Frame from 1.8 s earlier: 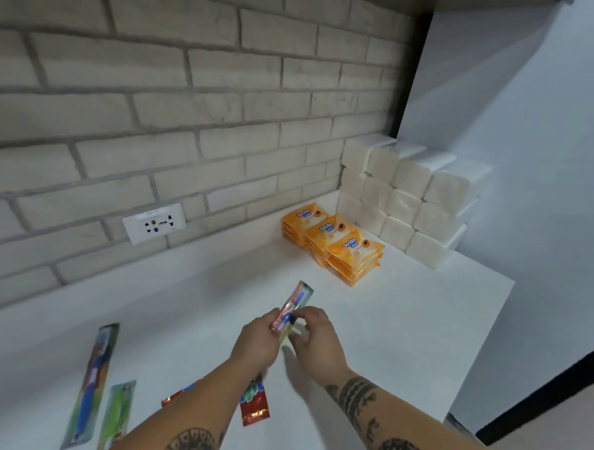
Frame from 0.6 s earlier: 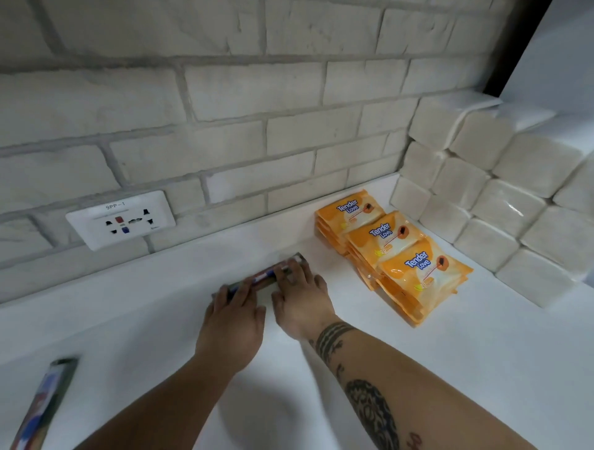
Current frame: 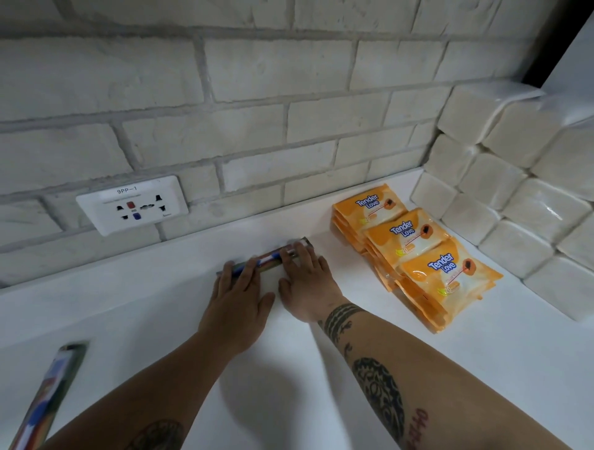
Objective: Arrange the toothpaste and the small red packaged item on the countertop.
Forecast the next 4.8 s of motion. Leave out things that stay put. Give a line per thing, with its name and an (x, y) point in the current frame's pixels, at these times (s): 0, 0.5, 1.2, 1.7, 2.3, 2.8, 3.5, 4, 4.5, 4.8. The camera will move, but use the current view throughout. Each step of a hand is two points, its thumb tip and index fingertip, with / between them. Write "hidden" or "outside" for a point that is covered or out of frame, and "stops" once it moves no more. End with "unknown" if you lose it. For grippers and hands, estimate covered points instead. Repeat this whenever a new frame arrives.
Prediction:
blue toothbrush pack: (45, 404) (45, 404) (64, 416) (210, 396) (293, 352) (297, 347) (284, 312) (276, 282) (275, 277) (271, 278)
left hand: (271, 295)/(257, 264) (228, 312)/(222, 273) outside outside (238, 372)/(230, 368) (260, 372)/(255, 364) (256, 345)/(257, 329) (262, 313)/(252, 301) (259, 317)/(248, 298) (252, 321)/(244, 295)
right hand: (282, 278)/(285, 248) (293, 300)/(293, 279) outside/(177, 430) (201, 433)/(219, 417) (349, 351)/(358, 347) (336, 335)/(345, 338) (319, 316)/(316, 298) (309, 291)/(308, 266) (307, 287)/(307, 258) (309, 298)/(312, 261)

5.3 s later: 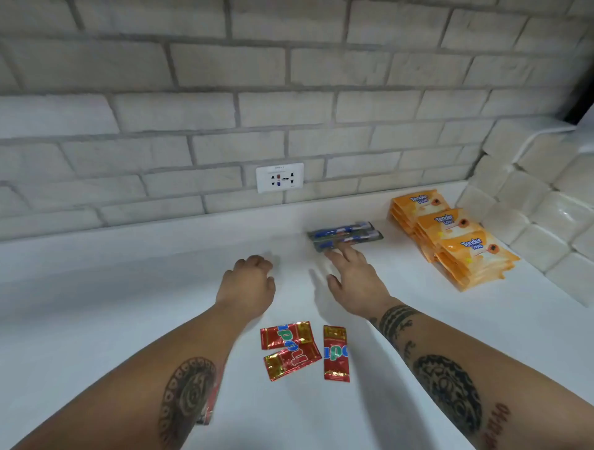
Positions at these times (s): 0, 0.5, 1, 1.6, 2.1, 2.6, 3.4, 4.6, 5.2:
green toothbrush pack: (208, 408) (215, 372) (253, 348) (341, 272) (349, 276) (376, 267) (364, 254) (356, 250) (356, 250)
red toothpaste sachet: (336, 353) (336, 353) (336, 353) (336, 353) (336, 353) (336, 353) (336, 353) (336, 353) (346, 375)
red toothpaste sachet: (286, 335) (286, 335) (286, 335) (286, 335) (286, 335) (286, 335) (286, 335) (286, 335) (293, 357)
red toothpaste sachet: (292, 359) (292, 359) (292, 359) (292, 359) (292, 359) (292, 359) (292, 359) (292, 359) (302, 366)
left hand: (268, 277)/(268, 263) (219, 356)/(204, 367) (237, 345)/(231, 345) (312, 264)/(314, 267) (355, 262)/(365, 254) (366, 273)/(366, 269) (346, 268)/(351, 259) (322, 305)/(317, 288) (292, 372)/(296, 351)
right hand: (329, 275)/(328, 250) (257, 349)/(251, 325) (263, 348)/(260, 319) (336, 297)/(347, 302) (374, 254)/(379, 252) (388, 251)/(397, 254) (386, 253)/(379, 247) (354, 302)/(356, 298) (344, 367)/(345, 355)

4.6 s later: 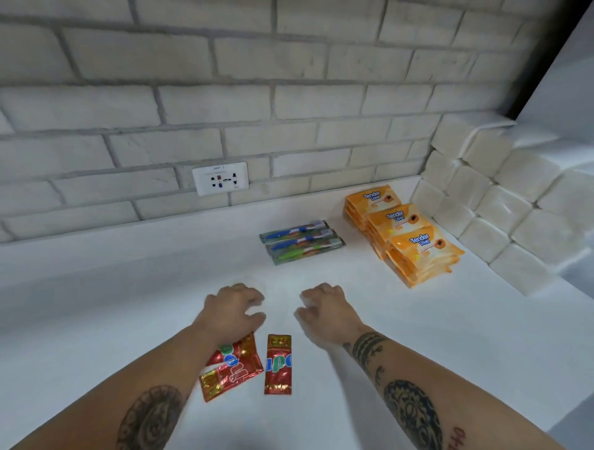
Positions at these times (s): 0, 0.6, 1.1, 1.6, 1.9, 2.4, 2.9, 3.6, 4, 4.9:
red toothpaste sachet: (278, 364) (289, 384) (281, 341) (317, 312) (304, 287) (233, 268) (221, 258) (212, 248) stops
red toothpaste sachet: (232, 351) (234, 374) (226, 390) (226, 390) (226, 390) (226, 390) (226, 390) (226, 390) (226, 390) (238, 351)
red toothpaste sachet: (232, 375) (247, 379) (238, 391) stops
left hand: (265, 313)/(263, 295) (229, 390)/(236, 365) (273, 356)/(270, 344) (306, 317)/(306, 304) (289, 285)/(295, 277) (211, 271)/(213, 265) (215, 273)/(219, 272) (207, 262)/(206, 254) (220, 303)/(223, 291) (227, 359)/(224, 357)
right hand: (300, 308)/(305, 302) (285, 379)/(289, 365) (268, 333)/(280, 327) (318, 306)/(332, 294) (309, 282)/(315, 270) (238, 261)/(245, 246) (235, 278)/(226, 264) (223, 268)/(216, 247) (230, 300)/(242, 310) (255, 350)/(256, 357)

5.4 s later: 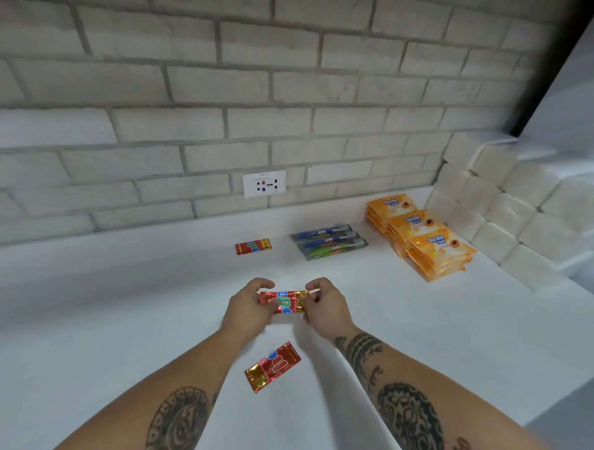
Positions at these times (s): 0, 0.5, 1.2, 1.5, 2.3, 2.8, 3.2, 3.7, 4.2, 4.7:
red toothpaste sachet: (286, 302) (265, 287) (255, 259) stops
red toothpaste sachet: (273, 366) (273, 366) (273, 366) (273, 366) (275, 366) (280, 317) (275, 283) (265, 285) (262, 277) (259, 270)
left hand: (277, 299)/(273, 283) (257, 290)/(255, 285) (256, 272)/(248, 268) (255, 270)/(248, 259) (268, 370)/(264, 359) (271, 330)/(267, 329) (265, 280)/(261, 279) (256, 283)/(250, 273) (250, 295)/(252, 284) (252, 284)/(255, 271)
right hand: (306, 293)/(307, 287) (278, 295)/(271, 287) (266, 270)/(264, 257) (265, 270)/(263, 252) (286, 375)/(281, 360) (291, 311)/(292, 306) (292, 275)/(289, 272) (277, 273)/(281, 266) (269, 283)/(266, 282) (269, 274)/(264, 272)

